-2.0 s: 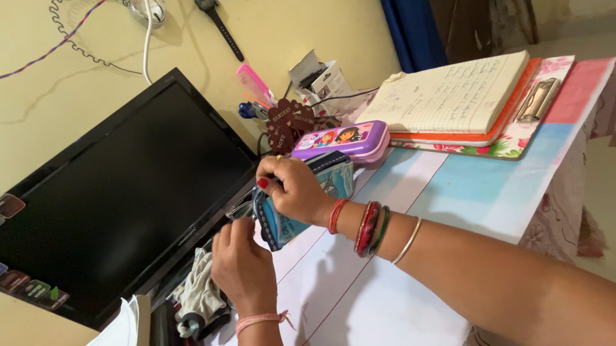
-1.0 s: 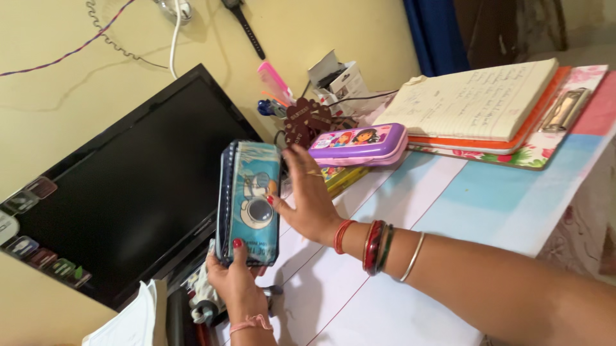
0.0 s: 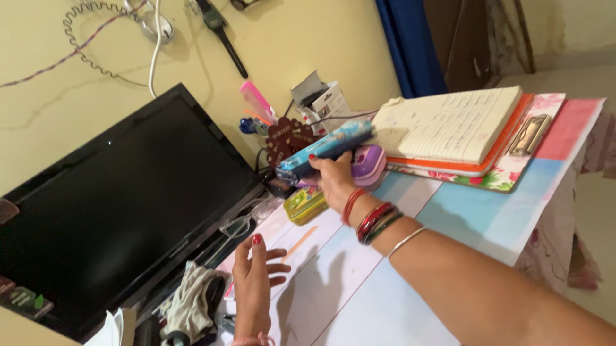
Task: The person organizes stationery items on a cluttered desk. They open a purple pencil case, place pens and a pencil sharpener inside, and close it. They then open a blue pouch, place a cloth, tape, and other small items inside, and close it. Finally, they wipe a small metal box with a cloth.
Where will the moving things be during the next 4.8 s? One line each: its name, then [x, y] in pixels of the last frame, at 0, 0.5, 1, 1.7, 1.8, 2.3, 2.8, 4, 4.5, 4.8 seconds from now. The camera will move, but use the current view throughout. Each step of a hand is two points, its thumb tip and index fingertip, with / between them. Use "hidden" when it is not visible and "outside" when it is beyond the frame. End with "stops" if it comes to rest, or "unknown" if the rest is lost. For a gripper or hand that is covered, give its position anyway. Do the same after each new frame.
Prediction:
off-white cloth with black trim: [191, 306] [203, 290] [195, 298] [244, 237] [238, 240] [233, 279] [239, 282] [251, 276] [269, 302] [269, 302]
small blue stapler: [226, 323] [226, 323] [226, 323] [226, 323] [226, 323] [226, 323] [226, 323] [226, 323] [226, 323] [251, 323]
left hand: [257, 238]/[264, 239] [186, 289]/[180, 283] [180, 302]/[177, 301] [222, 249]/[227, 250] [217, 254]/[220, 254] [198, 250]/[193, 244] [203, 270]/[199, 263] [282, 262]/[276, 240] [216, 270]/[221, 267] [247, 300]/[223, 308]
right hand: [310, 160]/[329, 149] [311, 171]/[338, 145] [273, 262]/[265, 249] [260, 215]/[253, 191] [257, 221]/[248, 194] [243, 290]/[220, 256] [253, 280]/[231, 255] [282, 211]/[275, 194] [272, 217]/[266, 209] [263, 258]/[262, 252]

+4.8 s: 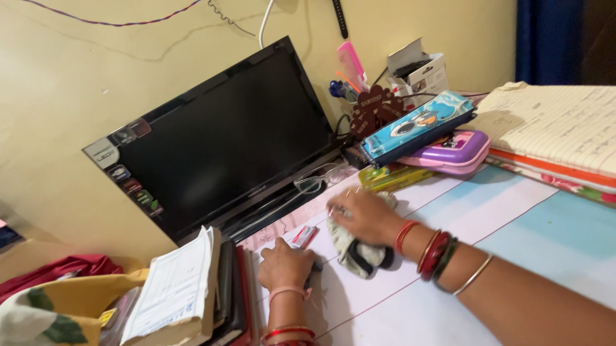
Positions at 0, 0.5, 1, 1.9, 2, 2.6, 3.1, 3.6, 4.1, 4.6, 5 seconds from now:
grey hinged pencil box: hidden hidden hidden hidden hidden outside outside outside [430, 307] [345, 221] [331, 231]
pink patterned tablecloth: hidden hidden hidden [472, 287] [472, 287] [369, 305] [390, 332] [395, 326] [615, 300] stops
small blue stapler: [314, 266] [307, 260] [301, 254] stops
left hand: [307, 247]/[284, 247] [306, 249]/[296, 241] [327, 229]/[323, 218] outside outside [317, 337]/outside outside outside [450, 306]/[381, 250] [332, 194]/[290, 188] [295, 221]/[308, 225]
right hand: [333, 214]/[331, 209] [328, 237]/[331, 232] [334, 227]/[325, 219] outside outside [400, 259]/[391, 253] [416, 332]/[394, 301] [423, 344]/[393, 298] [417, 261]/[375, 268] [365, 227]/[341, 256] [354, 202]/[333, 213]

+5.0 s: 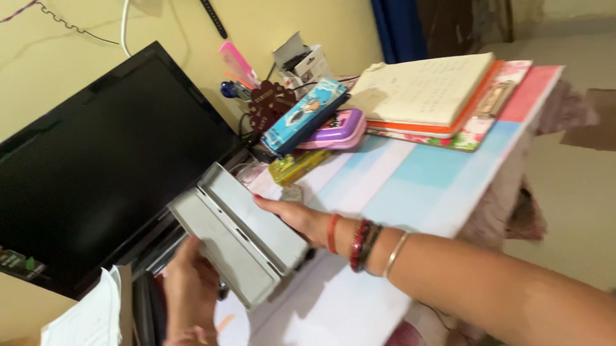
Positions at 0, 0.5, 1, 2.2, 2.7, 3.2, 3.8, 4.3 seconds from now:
off-white cloth with black trim: [292, 197] [252, 230] [151, 233] [230, 203] [229, 202] [223, 215] [253, 205] [239, 202]
grey hinged pencil box: [239, 234] [263, 173] [260, 204] [273, 242] [278, 242] [281, 255] [267, 196] [279, 223]
left hand: [194, 234]/[211, 234] [260, 227]/[239, 215] [131, 254]/[141, 251] [250, 215]/[245, 205] [257, 217]/[253, 200] [244, 218]/[242, 210] [313, 226]/[309, 224] [267, 199]/[267, 192]
right hand: [253, 197]/[237, 214] [264, 161]/[249, 179] [265, 185]/[254, 191] [263, 204]/[255, 224] [266, 201]/[254, 222] [268, 211]/[260, 228] [282, 181]/[268, 197] [272, 187]/[261, 203]

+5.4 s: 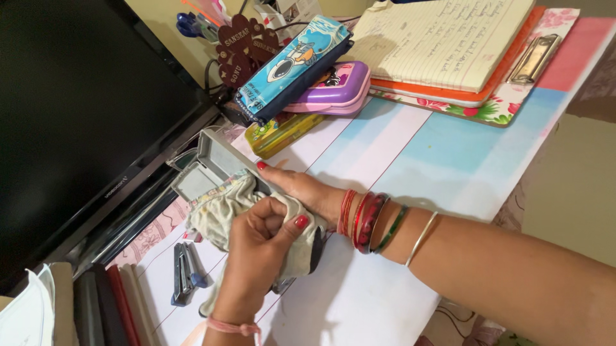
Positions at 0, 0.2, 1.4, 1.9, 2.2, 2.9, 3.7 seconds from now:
off-white cloth with black trim: [252, 226] [259, 229] [210, 213] [168, 236] [167, 243] [226, 213] [228, 238]
grey hinged pencil box: [236, 192] [238, 186] [254, 222] [233, 222] [206, 182] [227, 175] [237, 179]
left hand: [301, 221]/[297, 221] [311, 234]/[304, 229] [230, 221]/[199, 214] [187, 219]/[163, 212] [177, 223]/[164, 220] [231, 212]/[211, 203] [215, 227]/[208, 197]
right hand: [264, 168]/[250, 196] [265, 167]/[249, 188] [256, 177]/[243, 187] [259, 163]/[236, 191] [279, 145]/[236, 181] [271, 150]/[254, 164] [285, 141]/[254, 162]

